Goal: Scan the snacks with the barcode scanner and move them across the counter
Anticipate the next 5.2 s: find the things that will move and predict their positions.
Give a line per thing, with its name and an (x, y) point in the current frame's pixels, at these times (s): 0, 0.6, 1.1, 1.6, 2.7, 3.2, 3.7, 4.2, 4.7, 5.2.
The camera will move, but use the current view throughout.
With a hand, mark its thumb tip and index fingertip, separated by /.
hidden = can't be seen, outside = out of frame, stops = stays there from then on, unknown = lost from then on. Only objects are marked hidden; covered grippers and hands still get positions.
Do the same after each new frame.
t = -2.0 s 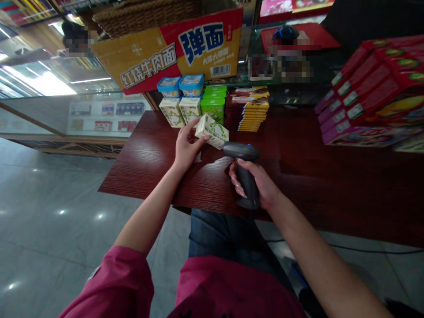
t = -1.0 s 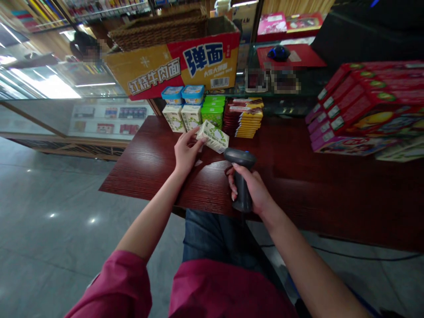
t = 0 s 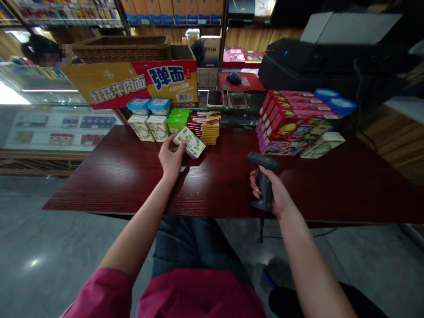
dark gray barcode scanner: (264, 177) (347, 184) (351, 185) (348, 185) (255, 179) (199, 156) (202, 156) (202, 158) (206, 157) (206, 156)
white and green drink carton: (190, 142) (279, 162) (307, 152) stops
white and green drink carton: (158, 128) (158, 128) (158, 128) (158, 128) (158, 128) (159, 129) (166, 142) (178, 145) (170, 145) (165, 150)
left hand: (185, 141)/(178, 135) (277, 166)/(280, 148) (303, 157)/(303, 142) (301, 156)/(296, 140) (160, 137)/(144, 120) (163, 130)/(156, 122) (171, 140)/(162, 129) (173, 133)/(174, 132) (164, 129)/(176, 137) (152, 127)/(167, 133)
right hand: (258, 167)/(254, 174) (349, 173)/(340, 179) (356, 173)/(344, 178) (354, 174)/(343, 179) (252, 171)/(252, 176) (193, 147)/(193, 155) (197, 148)/(196, 155) (197, 151)/(195, 162) (201, 150)/(198, 159) (203, 150)/(200, 158)

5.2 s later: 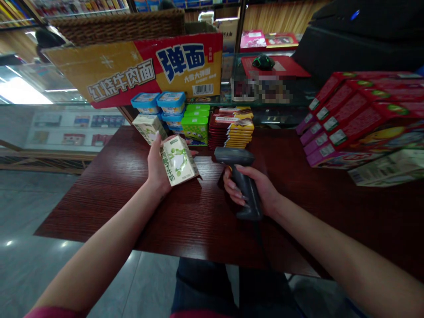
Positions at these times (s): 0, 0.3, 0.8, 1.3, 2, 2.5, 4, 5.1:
dark gray barcode scanner: (240, 176) (239, 177) (229, 194) (234, 190) (287, 194) outside (235, 185) (231, 178)
white and green drink carton: (179, 160) (188, 153) (191, 153) (185, 152) (203, 158) (320, 187) (361, 167) (361, 167)
white and green drink carton: (148, 128) (148, 128) (148, 128) (148, 128) (148, 128) (148, 128) (151, 131) (183, 164)
left hand: (163, 131)/(181, 138) (172, 137)/(178, 126) (203, 156)/(180, 124) (184, 140)/(172, 133) (212, 165)/(197, 143) (322, 193)/(321, 168) (155, 135)/(132, 129) (184, 189)/(186, 153)
right hand: (235, 167)/(229, 178) (234, 168)/(228, 180) (217, 190)/(218, 202) (219, 184)/(219, 195) (278, 183)/(267, 191) outside (229, 174)/(223, 184) (228, 170)/(218, 177)

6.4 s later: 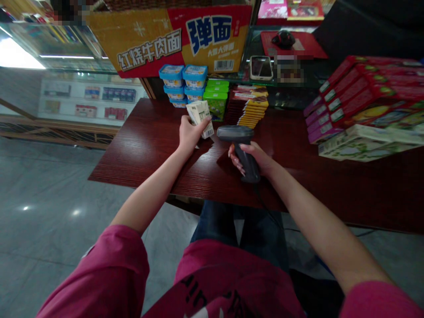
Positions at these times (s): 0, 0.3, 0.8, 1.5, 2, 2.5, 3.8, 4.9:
dark gray barcode scanner: (242, 148) (250, 149) (325, 169) (396, 187) outside outside outside outside
white and green drink carton: (201, 118) (208, 119) (253, 151) (271, 154) (396, 177) outside (418, 150) (418, 150)
left hand: (211, 117)/(195, 120) (216, 126)/(203, 118) (246, 157)/(245, 133) (262, 164)/(262, 144) (360, 183)/(372, 167) (391, 171)/(402, 157) (397, 170)/(419, 165) (336, 168)/(350, 171)
right hand: (239, 145)/(231, 153) (249, 142)/(238, 150) (330, 161)/(305, 165) (405, 179)/(367, 177) outside outside outside outside/(414, 185)

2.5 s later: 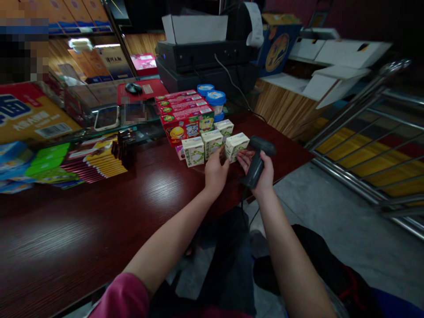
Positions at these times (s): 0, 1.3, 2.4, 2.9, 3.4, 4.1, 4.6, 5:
dark gray barcode scanner: (257, 159) (256, 160) (226, 178) (116, 200) (99, 200) (96, 201) (93, 197) (88, 198)
white and green drink carton: (237, 146) (232, 137) stops
small blue-lidded snack tub: outside outside outside outside outside outside (5, 215) (19, 210)
left hand: (228, 159)/(226, 148) (234, 155)/(240, 146) (194, 176)/(203, 174) (1, 203)/outside outside outside (59, 218)/(21, 192) (33, 205)/(66, 195)
right hand: (260, 150)/(253, 153) (260, 151)/(253, 155) (226, 170)/(220, 172) (109, 189)/(106, 203) (92, 189)/(90, 202) (89, 191)/(85, 206) (85, 189)/(89, 202) (79, 189)/(85, 202)

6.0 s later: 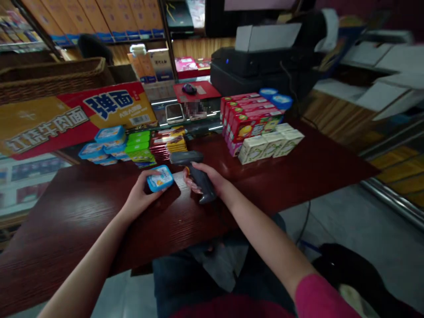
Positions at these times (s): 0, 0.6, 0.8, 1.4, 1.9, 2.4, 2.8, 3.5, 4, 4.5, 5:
dark gray barcode scanner: (195, 172) (279, 179) (307, 172) (343, 167) (333, 169) (227, 183) (166, 184) (166, 181) (166, 181) (164, 181) (172, 180)
small blue-lidded snack tub: (160, 179) (178, 193) (219, 197) (293, 159) stops
small blue-lidded snack tub: (92, 152) (92, 152) (92, 152) (92, 152) (92, 152) (92, 152) (92, 152) (76, 164) (106, 175) (126, 177) (122, 180)
left hand: (168, 189)/(158, 173) (174, 206)/(177, 187) (212, 208)/(221, 191) (288, 168)/(296, 158) (282, 174)/(292, 160) (145, 179)/(150, 171) (108, 160)/(75, 151) (75, 168)/(67, 168) (100, 173)/(117, 169) (121, 174)/(132, 173) (127, 182)/(123, 168)
right hand: (189, 162)/(186, 177) (276, 169)/(269, 179) (307, 162)/(296, 171) (355, 158)/(339, 163) (342, 160)/(325, 167) (220, 174)/(219, 184) (157, 174)/(158, 187) (157, 172)/(157, 185) (156, 173)/(158, 186) (154, 173)/(157, 186) (163, 170)/(163, 183)

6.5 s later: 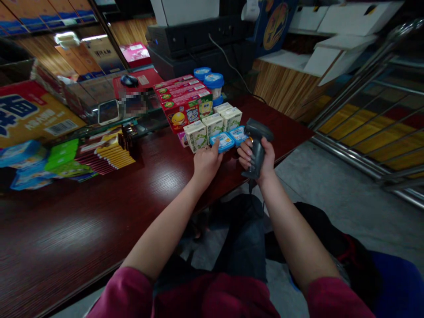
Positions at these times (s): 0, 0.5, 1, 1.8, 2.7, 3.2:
dark gray barcode scanner: (256, 146) (225, 160) (107, 189) (88, 191) (92, 189) (100, 186)
small blue-lidded snack tub: (28, 180) (28, 180) (31, 182) (47, 175) (33, 179) (97, 181)
left hand: (220, 152)/(216, 140) (181, 174)/(186, 166) (19, 183)/(17, 183) (48, 184)/(31, 175) outside/(7, 181) (59, 190)/(69, 185)
right hand: (262, 135)/(254, 145) (225, 153)/(224, 161) (95, 183)/(106, 192) (73, 191)/(85, 194) (77, 185)/(88, 191) (89, 181)/(95, 190)

